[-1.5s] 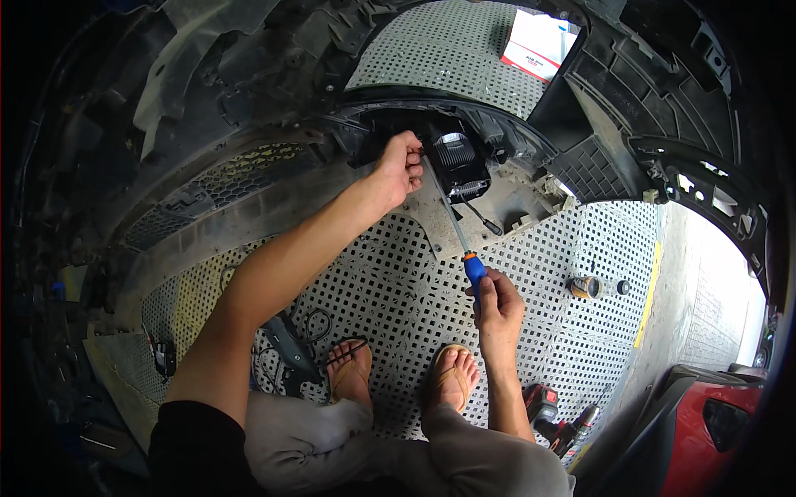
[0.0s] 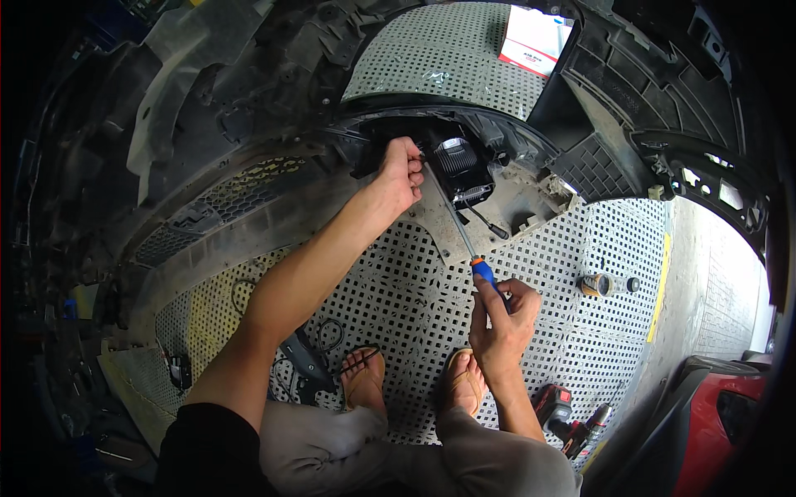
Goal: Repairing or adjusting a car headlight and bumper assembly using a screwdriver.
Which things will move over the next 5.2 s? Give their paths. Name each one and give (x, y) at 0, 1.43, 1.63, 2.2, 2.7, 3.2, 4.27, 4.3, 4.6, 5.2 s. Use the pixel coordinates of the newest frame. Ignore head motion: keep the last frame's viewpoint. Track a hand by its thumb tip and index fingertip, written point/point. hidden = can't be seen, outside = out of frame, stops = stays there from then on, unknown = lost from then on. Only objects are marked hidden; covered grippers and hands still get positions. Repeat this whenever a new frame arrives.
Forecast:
blue-handled screwdriver: (478, 261) (473, 264) (471, 267) (476, 263) (471, 265) (474, 265) (461, 334) (460, 334) (458, 336) (470, 331)
left hand: (417, 151)/(409, 156) (419, 153)/(407, 161) (419, 156)/(407, 165) (418, 151)/(411, 161) (418, 151)/(414, 160) (422, 150)/(418, 161) (420, 158)/(417, 166) (419, 159)/(416, 167) (422, 154)/(419, 164) (368, 302)/(363, 301)
right hand: (481, 300)/(488, 273) (476, 298)/(494, 284) (479, 291)/(496, 282) (478, 296)/(496, 280) (478, 299)/(490, 279) (484, 294)/(495, 281) (468, 353)/(475, 351) (467, 353)/(474, 351) (464, 355)/(472, 351) (474, 347)/(481, 335)

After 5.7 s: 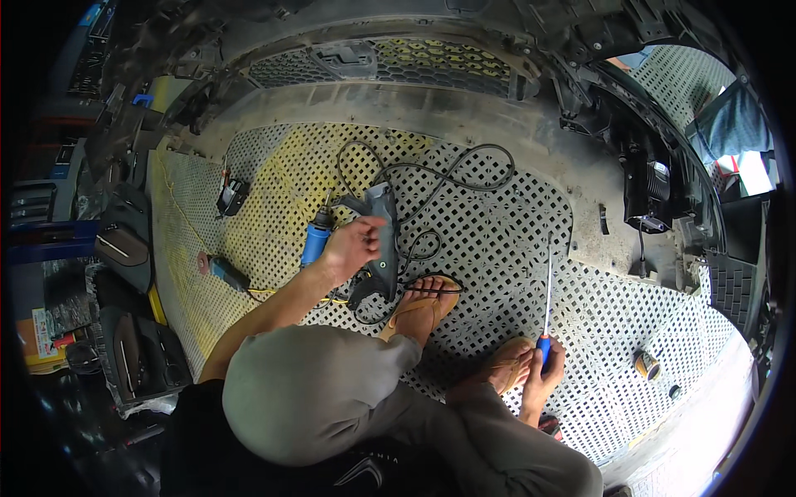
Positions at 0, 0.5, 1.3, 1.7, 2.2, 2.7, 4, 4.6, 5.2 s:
blue-handled screwdriver: (545, 337) (526, 329) (513, 325) (540, 322) (580, 288) (584, 279) (611, 278) stops
small metal screw: hidden (453, 202) (466, 202) (564, 193) (611, 166) (614, 155) hidden hidden hidden
left hand: (370, 224)/(382, 223) (450, 188)/(470, 184) (463, 186)/(479, 176) (577, 175)/(585, 184) (614, 150)/(608, 149) (618, 146)/(611, 142) (612, 134)/(604, 135) (623, 138)/(618, 133) (627, 157)/(618, 134)
right hand: (536, 350)/(543, 340) (521, 351)/(531, 333) (509, 346)/(524, 328) (546, 340)/(535, 327) (579, 307)/(572, 297) (582, 298)/(574, 289) (595, 301)/(620, 290) (604, 300)/(620, 289) (629, 302)/(611, 284)

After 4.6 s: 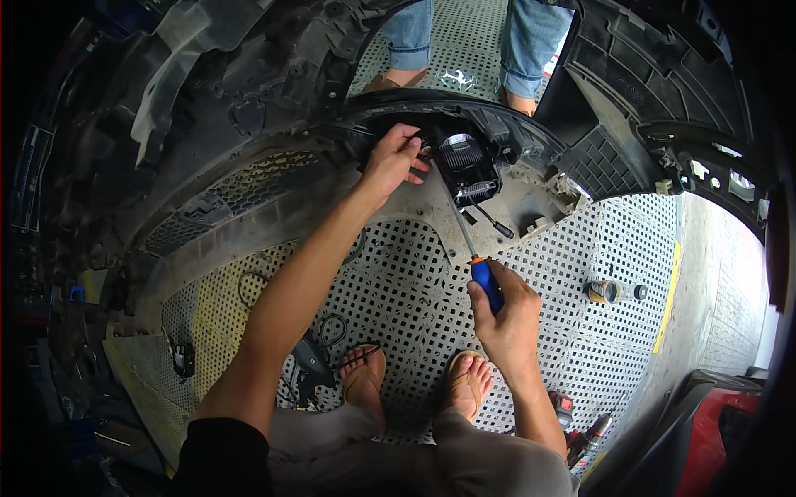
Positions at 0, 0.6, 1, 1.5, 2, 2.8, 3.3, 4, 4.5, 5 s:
left hand: (424, 138)/(423, 136) (437, 151)/(425, 137) (439, 151)/(427, 135) (438, 149)/(429, 135) (426, 136)/(428, 139) (422, 134)/(427, 140) (426, 133)/(424, 138) (441, 131)/(434, 131) (436, 135)/(432, 136) (423, 132)/(426, 139)
right hand: (476, 285)/(490, 265) (503, 269)/(483, 265) (479, 300)/(500, 269) (473, 302)/(502, 272) (472, 293)/(492, 279) (490, 273)/(482, 287) (479, 278)/(500, 272) (494, 268)/(490, 261) (474, 280)/(486, 262) (481, 281)/(496, 256)

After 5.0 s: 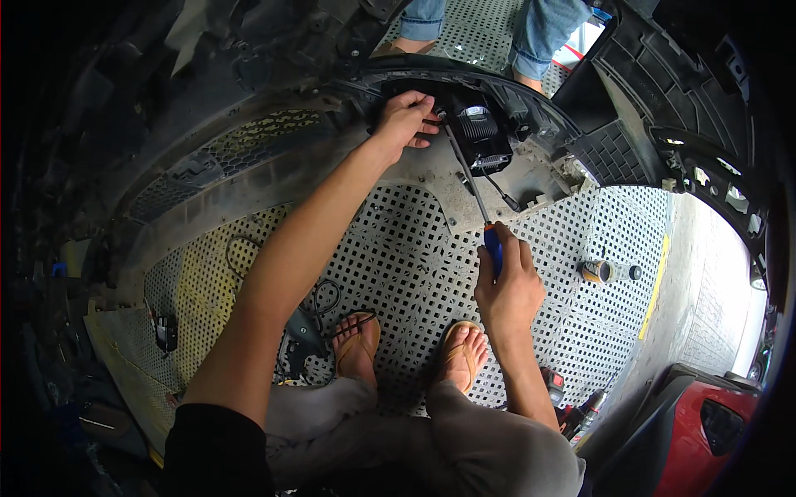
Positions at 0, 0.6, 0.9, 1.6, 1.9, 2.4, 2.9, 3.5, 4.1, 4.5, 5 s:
blue-handled screwdriver: (489, 229) (488, 228) (488, 227) (484, 227) (482, 226) (474, 231) (476, 222) (483, 307) (468, 356) (469, 354) (466, 330)
left hand: (435, 100)/(437, 107) (436, 100)/(438, 109) (437, 99)/(437, 107) (437, 101)/(435, 110) (435, 101)/(434, 109) (439, 103)/(433, 106) (431, 97)/(424, 98) (450, 108)/(441, 134) (476, 117)/(471, 137) (451, 124)/(446, 157) (283, 318)/(278, 312)
right hand: (489, 250)/(505, 227) (483, 248)/(501, 226) (511, 234)/(488, 234) (505, 239)/(482, 227) (477, 249)/(488, 214) (465, 253)/(484, 218) (472, 239)/(485, 211) (477, 323)/(487, 296) (463, 368)/(472, 347) (467, 370)/(475, 347) (466, 343)/(468, 323)

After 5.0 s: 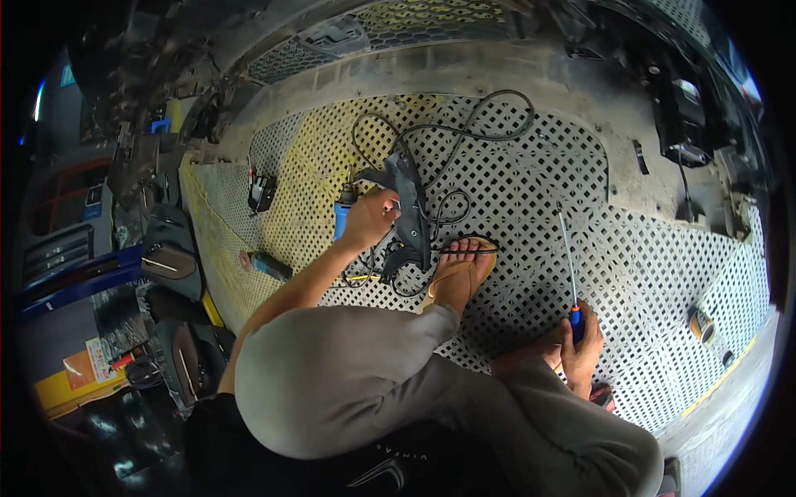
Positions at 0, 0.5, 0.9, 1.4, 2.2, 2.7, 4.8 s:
blue-handled screwdriver: (575, 309) (577, 311) (604, 338) (613, 345) (702, 280) (708, 275) (709, 271)
small metal screw: hidden hidden (635, 173) (683, 213) (721, 147) (720, 141) hidden
left hand: (398, 212)/(395, 204) (381, 202)/(385, 194) (630, 156)/(631, 157) (695, 204)/(695, 209) (717, 170)/(698, 123) (715, 157)/(690, 115) (692, 101)/(712, 62)
right hand: (568, 323)/(580, 304) (569, 325)/(584, 304) (581, 353)/(610, 324) (596, 359)/(621, 332) (699, 301)/(698, 272) (706, 293)/(704, 264) (692, 300)/(711, 302)

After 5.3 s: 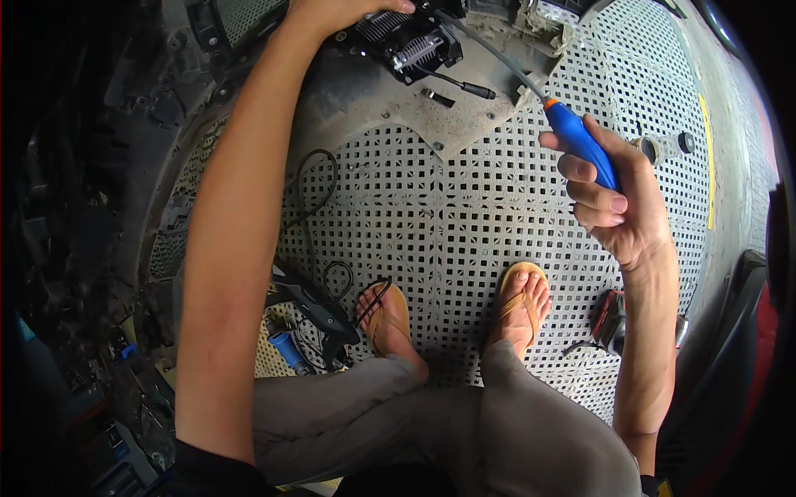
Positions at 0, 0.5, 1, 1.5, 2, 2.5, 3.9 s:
right hand: (594, 119)/(556, 145) (577, 119)/(560, 136) (567, 119)/(550, 138) (557, 125)/(558, 133) (555, 130)/(573, 135) (580, 100)/(544, 132) (553, 129)/(566, 106)

